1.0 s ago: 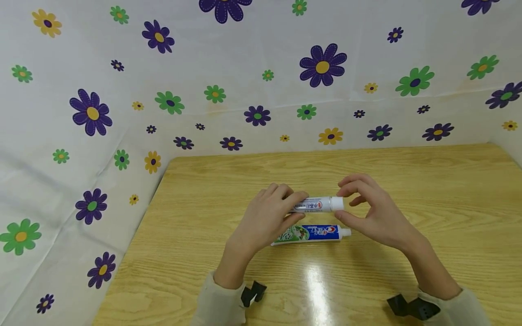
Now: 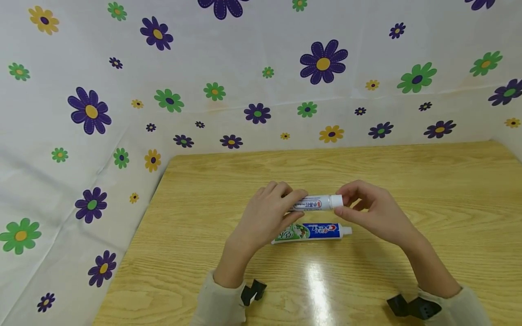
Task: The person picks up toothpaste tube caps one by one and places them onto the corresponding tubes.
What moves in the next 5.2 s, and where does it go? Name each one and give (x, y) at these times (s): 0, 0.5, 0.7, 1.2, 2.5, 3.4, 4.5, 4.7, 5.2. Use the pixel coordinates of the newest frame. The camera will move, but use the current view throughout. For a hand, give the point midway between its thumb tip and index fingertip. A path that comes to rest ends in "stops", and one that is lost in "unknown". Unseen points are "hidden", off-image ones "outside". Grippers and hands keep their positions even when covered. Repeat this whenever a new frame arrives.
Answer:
right hand: (325, 201) (324, 203) (326, 204) (335, 196) (326, 205) stops

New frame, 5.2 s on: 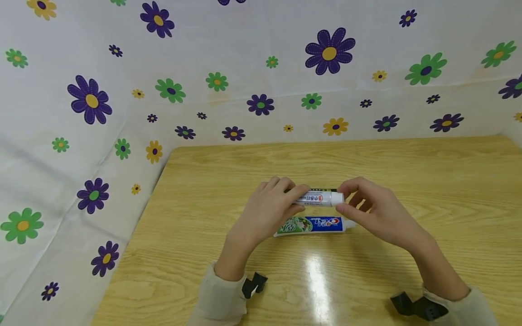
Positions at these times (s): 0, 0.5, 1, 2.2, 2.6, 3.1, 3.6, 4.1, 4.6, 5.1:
white and green toothpaste tube: (304, 197) (304, 198) (304, 196) (305, 197) (307, 195) (313, 194) (315, 194) (318, 188) (316, 174) (312, 168)
white toothpaste cap: (338, 198) (338, 199) (337, 197) (339, 197) (340, 194) (344, 189) (349, 187) (361, 178) (352, 167) (347, 164)
left hand: (296, 198) (297, 197) (296, 197) (298, 198) (299, 195) (303, 193) (296, 193) (284, 192) (283, 178) (283, 171)
right hand: (326, 200) (326, 195) (324, 198) (324, 198) (325, 193) (329, 188) (333, 185) (344, 174) (340, 164) (338, 160)

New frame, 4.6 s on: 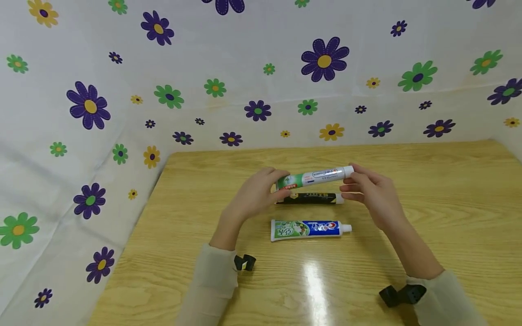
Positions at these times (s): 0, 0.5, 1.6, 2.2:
white toothpaste cap: (348, 171) (343, 168) (338, 173) (337, 175)
right hand: (336, 168) (334, 164) (328, 170) (327, 173)

